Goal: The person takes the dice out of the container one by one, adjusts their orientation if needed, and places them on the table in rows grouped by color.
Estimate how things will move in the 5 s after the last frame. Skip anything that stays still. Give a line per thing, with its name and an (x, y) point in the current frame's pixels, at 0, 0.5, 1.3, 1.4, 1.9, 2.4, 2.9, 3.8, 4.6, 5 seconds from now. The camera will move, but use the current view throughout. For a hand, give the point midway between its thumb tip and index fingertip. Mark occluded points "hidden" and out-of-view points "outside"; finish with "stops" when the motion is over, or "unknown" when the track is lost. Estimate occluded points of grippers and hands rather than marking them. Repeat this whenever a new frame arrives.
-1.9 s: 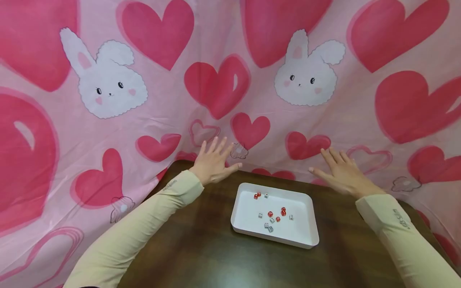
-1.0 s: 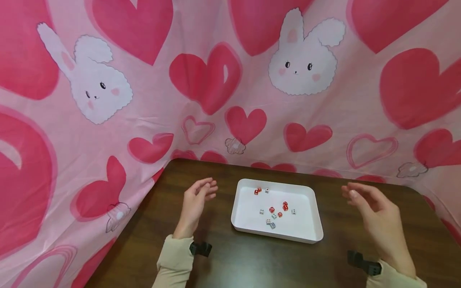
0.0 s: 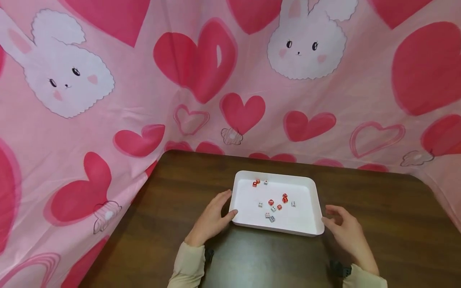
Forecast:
white die with six blue pips showing: (272, 219) (272, 219) (272, 219) (272, 219) (272, 219) (272, 219) (272, 218) (274, 216) (275, 206) (275, 205)
right hand: (327, 215) (324, 217) (293, 210) (286, 212) (275, 220) (274, 223) (273, 223) (275, 222) (274, 209) (274, 208)

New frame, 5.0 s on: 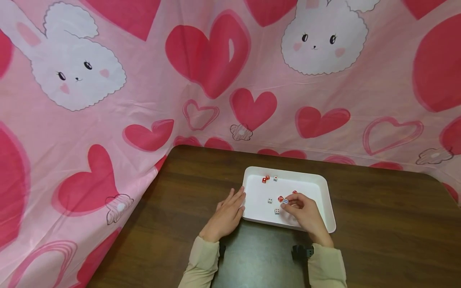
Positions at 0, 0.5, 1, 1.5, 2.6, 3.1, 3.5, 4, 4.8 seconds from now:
white die with six blue pips showing: (285, 202) (287, 201) (289, 202) (292, 203) (269, 222) (254, 234) (249, 236) (246, 236) (243, 238)
right hand: (284, 204) (286, 205) (289, 204) (291, 204) (268, 227) (252, 239) (247, 241) (245, 242) (243, 244)

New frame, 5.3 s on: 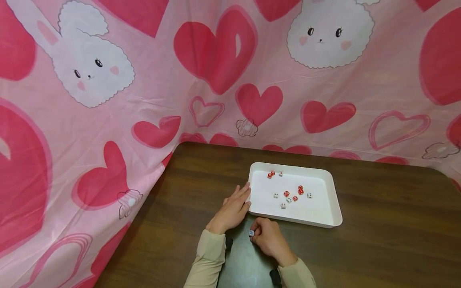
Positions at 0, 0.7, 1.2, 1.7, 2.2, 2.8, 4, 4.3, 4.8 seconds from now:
right hand: (253, 239) (252, 240) (251, 239) (257, 232) (283, 204) (288, 207) (285, 210) stops

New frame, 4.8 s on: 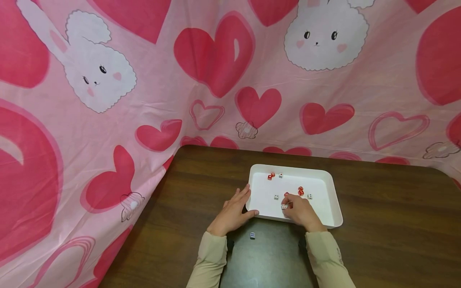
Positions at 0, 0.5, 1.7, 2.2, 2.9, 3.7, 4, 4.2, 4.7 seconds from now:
white die with four red pips showing: (284, 206) (285, 206) (286, 202) (287, 197) (291, 194) (286, 201) (283, 206) (280, 209) (275, 218)
right hand: (286, 211) (286, 211) (287, 207) (288, 202) (290, 197) (286, 205) (282, 211) (279, 214) (275, 222)

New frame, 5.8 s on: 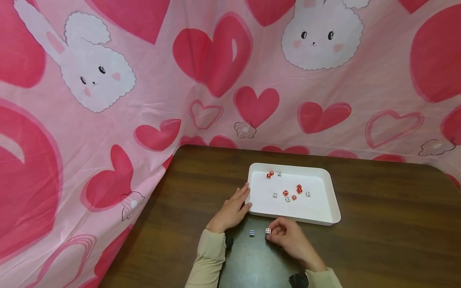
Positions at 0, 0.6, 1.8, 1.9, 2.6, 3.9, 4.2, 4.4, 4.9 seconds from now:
right hand: (268, 237) (266, 241) (267, 240) (267, 240) (268, 241) (271, 226) (276, 218) (284, 203) (289, 178)

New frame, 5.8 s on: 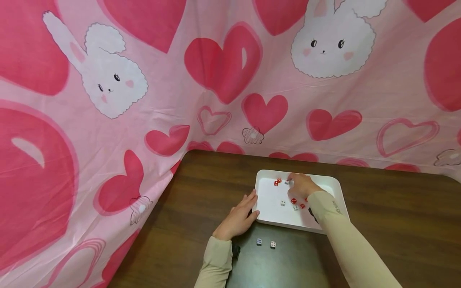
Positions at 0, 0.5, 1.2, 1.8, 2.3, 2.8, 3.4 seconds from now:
right hand: (290, 188) (288, 189) (287, 189) (289, 189) (290, 187) (289, 183) (290, 179)

